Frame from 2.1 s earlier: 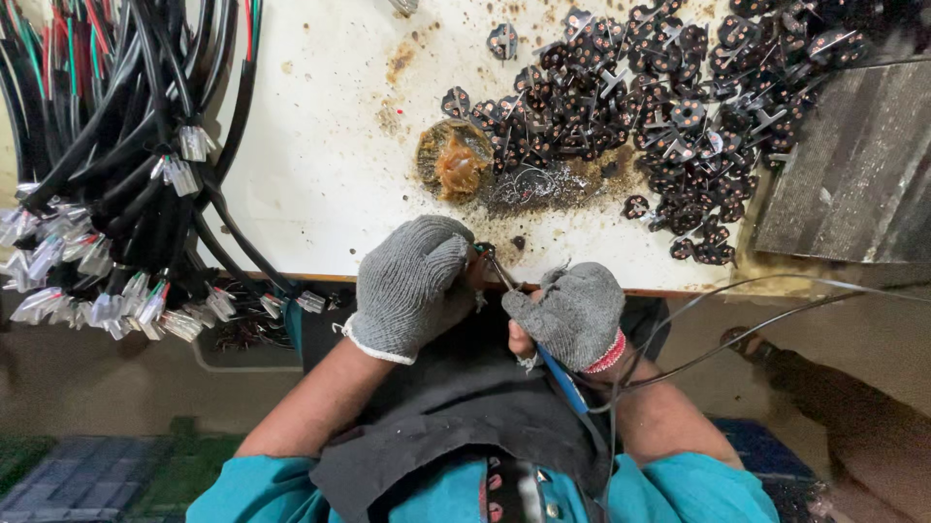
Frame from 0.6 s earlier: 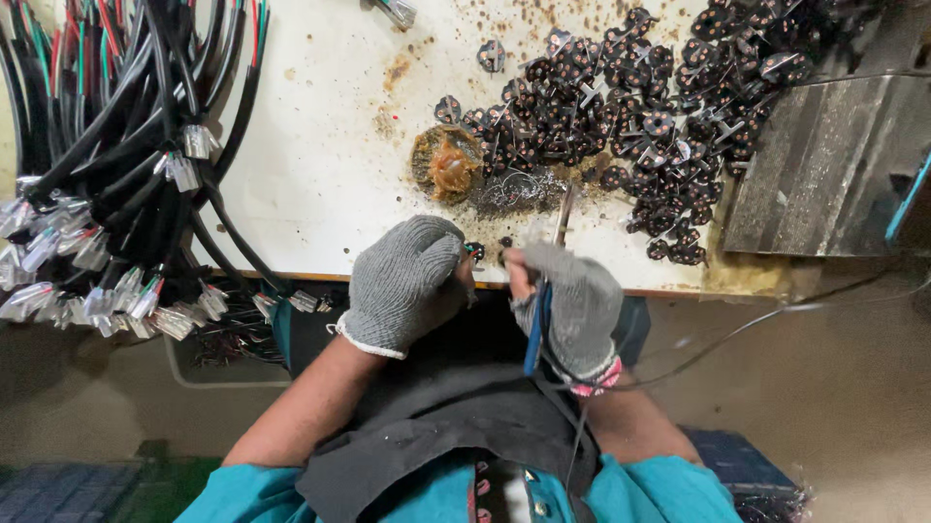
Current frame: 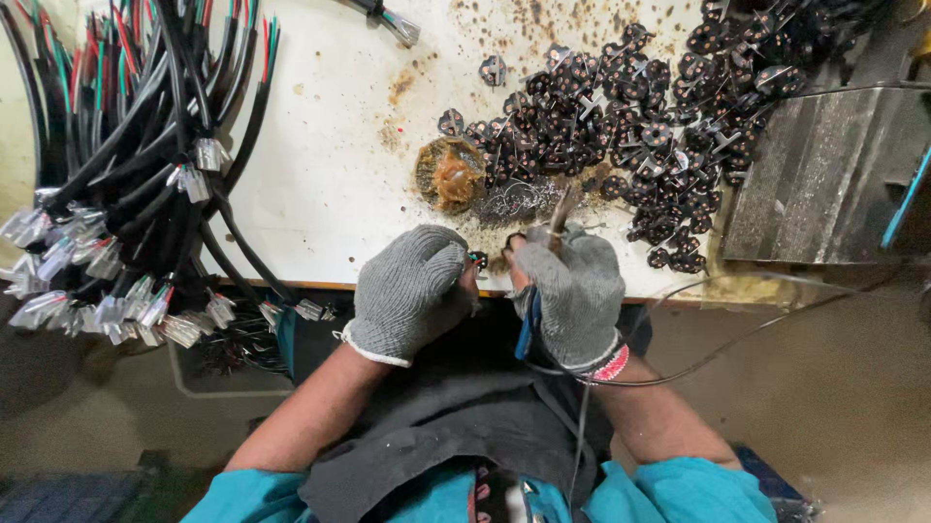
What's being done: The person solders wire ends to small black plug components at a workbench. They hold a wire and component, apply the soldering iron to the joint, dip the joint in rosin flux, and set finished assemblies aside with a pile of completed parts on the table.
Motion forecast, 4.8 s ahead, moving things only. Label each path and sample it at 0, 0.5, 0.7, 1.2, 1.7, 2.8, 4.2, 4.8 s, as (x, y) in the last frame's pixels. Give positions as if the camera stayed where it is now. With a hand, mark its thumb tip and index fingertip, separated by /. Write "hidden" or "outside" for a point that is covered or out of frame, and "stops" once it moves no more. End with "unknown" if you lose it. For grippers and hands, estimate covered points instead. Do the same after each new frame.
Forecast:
blue-handled soldering iron: (537, 286) (540, 298) (541, 297) (538, 286) (539, 287) (573, 363) (573, 272) (541, 277)
black cable with round plug: (471, 261) (433, 314) (417, 323) hidden hidden hidden hidden hidden
black cable with colored wires: (361, 4) (361, 4) (361, 4) outside (359, 146) (460, 349) (374, 213) (380, 196)
left hand: (471, 269)/(458, 266) (409, 334)/(404, 292) (405, 348)/(402, 328) outside (359, 221)/(342, 203) (486, 349)/(482, 321) (410, 202)/(392, 208) (408, 191)/(393, 190)
right hand: (513, 252)/(519, 245) (519, 271)/(521, 278) (514, 259)/(525, 269) (511, 260)/(513, 258) (505, 262)/(523, 269) (506, 339)/(511, 336) (519, 244)/(550, 240) (519, 256)/(507, 233)

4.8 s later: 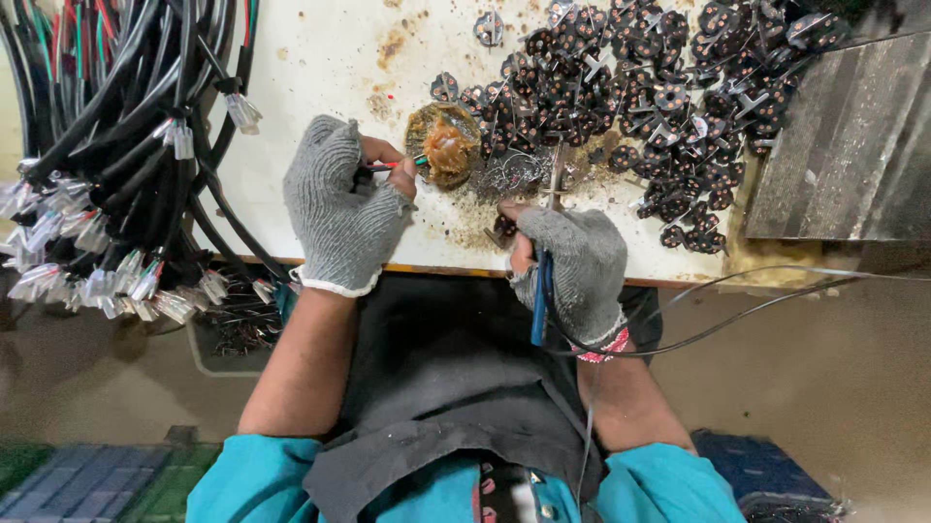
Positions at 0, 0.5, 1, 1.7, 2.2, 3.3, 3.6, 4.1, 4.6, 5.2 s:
blue-handled soldering iron: (545, 257) (537, 265) (560, 291) (559, 317) (555, 322) (556, 326) (548, 332) (555, 323) (568, 263) (565, 254)
black cable with colored wires: (372, 169) (429, 250) (447, 251) (454, 248) stops
small round black plug component: (505, 225) (484, 233) stops
left hand: (405, 165)/(388, 164) (457, 250)/(445, 245) (458, 256)/(458, 245) (462, 253)/(456, 247) (468, 260)/(461, 248) (471, 258)/(460, 247) stops
right hand: (523, 235)/(510, 210) (482, 257)/(505, 225) (527, 298)/(542, 242) (519, 299)/(524, 271) (521, 306)/(514, 280) (528, 305)/(523, 286) (519, 314)/(512, 295) (523, 302)/(532, 285) (536, 239)/(547, 215) (503, 261)/(508, 237)

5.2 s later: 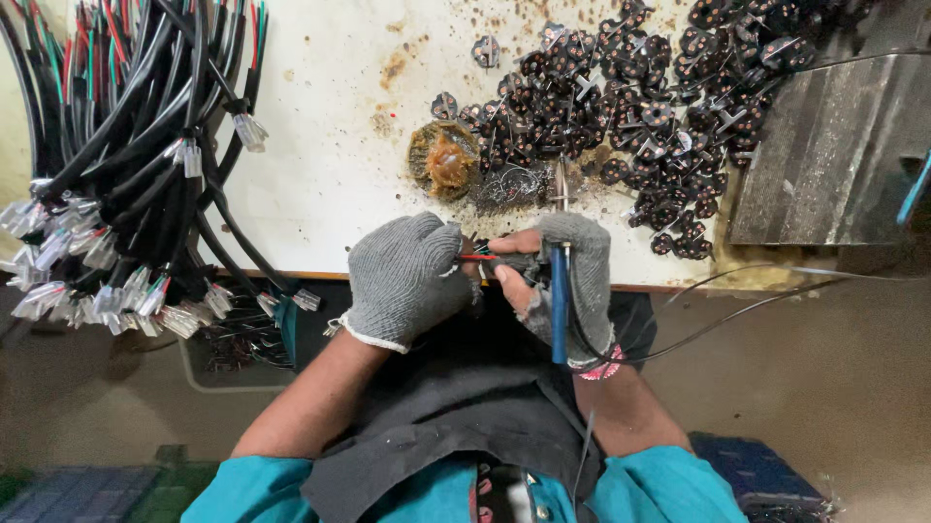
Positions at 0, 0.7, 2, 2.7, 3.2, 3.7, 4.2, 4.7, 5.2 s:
blue-handled soldering iron: (560, 263) (566, 265) (581, 261) (567, 270) (552, 287) (515, 279) (521, 272) (519, 278) (538, 322)
black cable with colored wires: (460, 257) (455, 274) (367, 215) (376, 190) (412, 295) (456, 270) (451, 253) stops
small round black plug component: (482, 247) (479, 242) (353, 145) (381, 128) (469, 261) (470, 253) (471, 245) stops
left hand: (468, 267)/(452, 258) (471, 283)/(463, 272) (413, 210)/(389, 224) (413, 185)/(395, 186) (439, 330)/(425, 320) (456, 296)/(441, 287) (462, 257)/(449, 251) (461, 252)/(450, 248) (468, 258)/(451, 248)
right hand: (500, 271)/(505, 247) (506, 261)/(512, 258) (516, 247)/(556, 232) (505, 252)/(512, 248) (477, 286)/(497, 246) (486, 270)/(468, 247) (475, 264)/(485, 234) (480, 260)/(490, 235) (508, 307)/(511, 291)

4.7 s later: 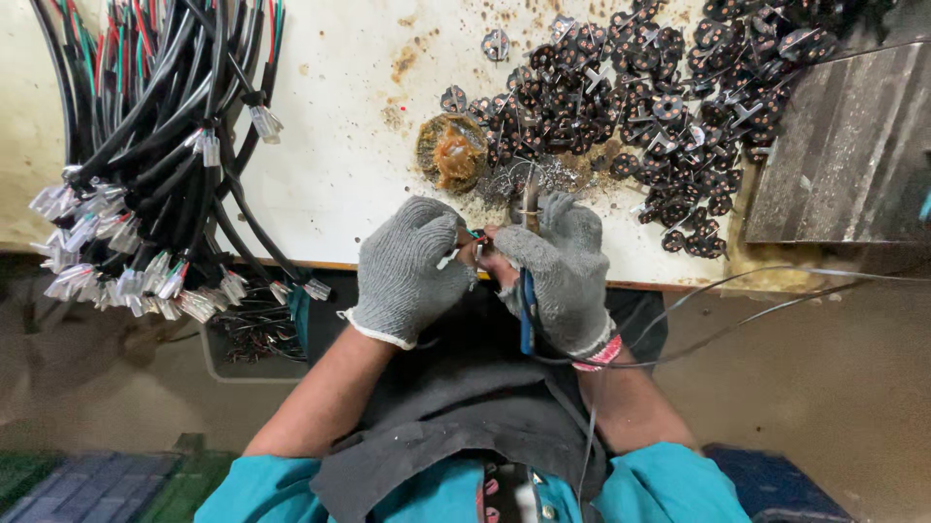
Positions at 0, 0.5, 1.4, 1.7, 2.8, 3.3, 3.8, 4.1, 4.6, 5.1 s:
blue-handled soldering iron: (527, 273) (546, 318) (542, 323) (551, 321) (547, 327) (659, 278) (688, 218) (560, 269) (555, 251) (532, 267)
small round black plug component: hidden hidden hidden hidden hidden hidden (636, 188) (587, 204) (509, 230) (513, 225)
right hand: (488, 255)/(498, 229) (516, 303)/(519, 287) (516, 310)/(511, 288) (521, 310)/(523, 285) (527, 314)/(520, 293) (628, 281)/(661, 233) (642, 181)/(683, 165) (524, 250)/(538, 231) (519, 228)/(531, 211) (520, 251)/(509, 242)

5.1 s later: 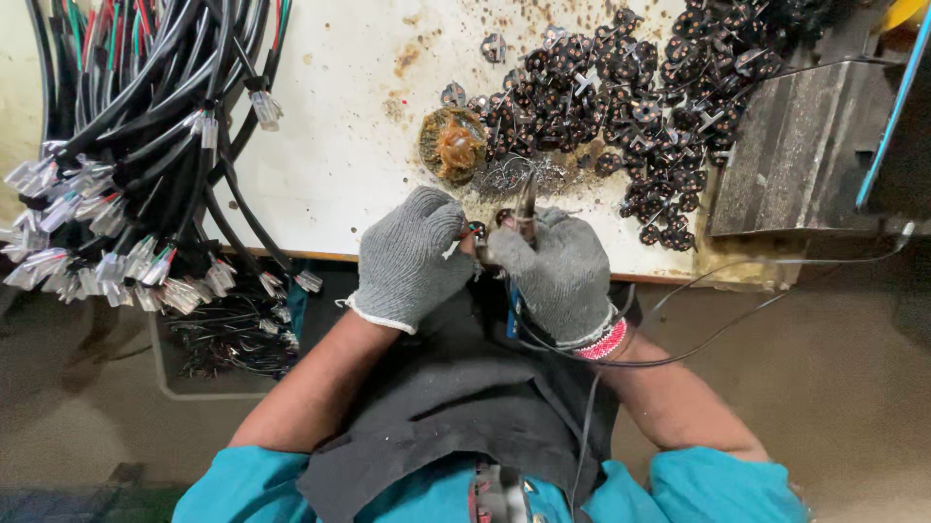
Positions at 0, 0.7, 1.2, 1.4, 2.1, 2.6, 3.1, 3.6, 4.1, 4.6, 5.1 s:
blue-handled soldering iron: (519, 261) (548, 255) (532, 264) (534, 263) (603, 302) (584, 311) (576, 313) (586, 267) (539, 271) (572, 268) (552, 316)
black cable with colored wires: (464, 238) (415, 272) hidden hidden hidden hidden hidden hidden hidden hidden hidden
black cable with colored wires: hidden hidden hidden hidden (457, 307) (464, 306) (456, 307) (382, 250) (371, 178) (443, 260) (457, 257)
small round black plug component: (477, 231) (489, 192) hidden hidden hidden hidden hidden hidden hidden hidden hidden
small round black plug component: (505, 218) (508, 219) (495, 235) (495, 235) (494, 235) (494, 235) (494, 235) (494, 235) (493, 241) (487, 234) (487, 234)
left hand: (467, 242)/(456, 234) (403, 289)/(410, 256) (305, 26)/outside (254, 28)/outside (424, 335)/(473, 287) (483, 311)/(477, 305) (482, 314)/(484, 299) (416, 230)/(404, 236) (409, 178)/(388, 178) (457, 271)/(461, 253) (462, 274)/(466, 248)
right hand: (507, 247)/(498, 237) (529, 229)/(523, 217) (495, 249)/(507, 237) (493, 251)/(506, 239) (519, 308)/(525, 276) (507, 291)/(511, 287) (499, 296)/(505, 295) (521, 242)/(532, 237) (502, 253)/(513, 249) (529, 290)/(525, 242) (521, 306)/(527, 291)

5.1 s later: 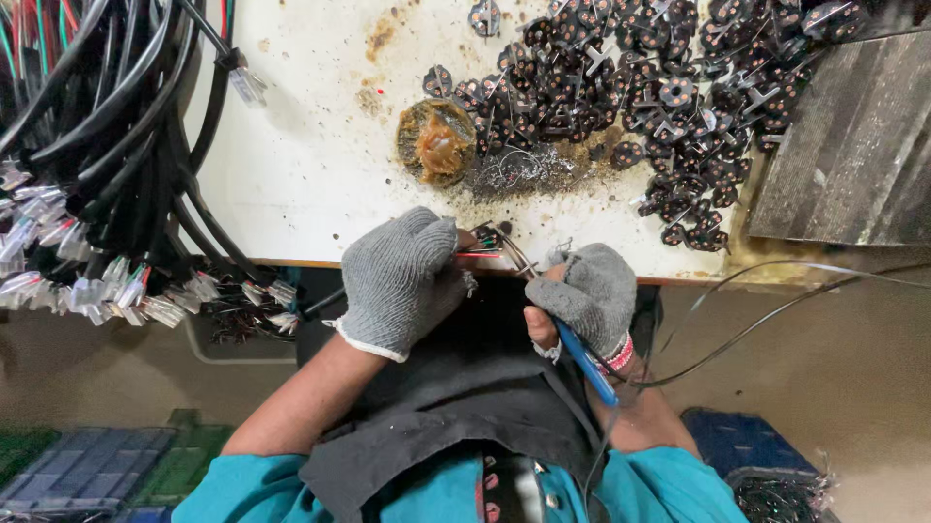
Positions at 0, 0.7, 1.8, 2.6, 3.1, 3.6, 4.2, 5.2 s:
blue-handled soldering iron: (559, 320) (557, 321) (551, 321) (546, 326) (556, 316) (566, 250) (571, 262) (579, 278)
black cable with colored wires: (455, 254) (459, 250) (463, 245) (465, 249) (465, 248) (464, 246) (462, 253) (453, 278)
left hand: (462, 271)/(465, 246) (471, 274)/(467, 244) (476, 254)/(465, 243) (474, 259)/(467, 246) (474, 253)/(467, 244) (476, 253)/(467, 241) (473, 257)/(467, 245) (489, 286)/(474, 280)
right hand: (525, 308)/(532, 292) (527, 312)/(523, 289) (522, 301)/(517, 287) (512, 286)/(531, 316) (524, 298)/(531, 283) (521, 255)/(543, 232) (492, 248)/(506, 251) (504, 275)/(535, 253)

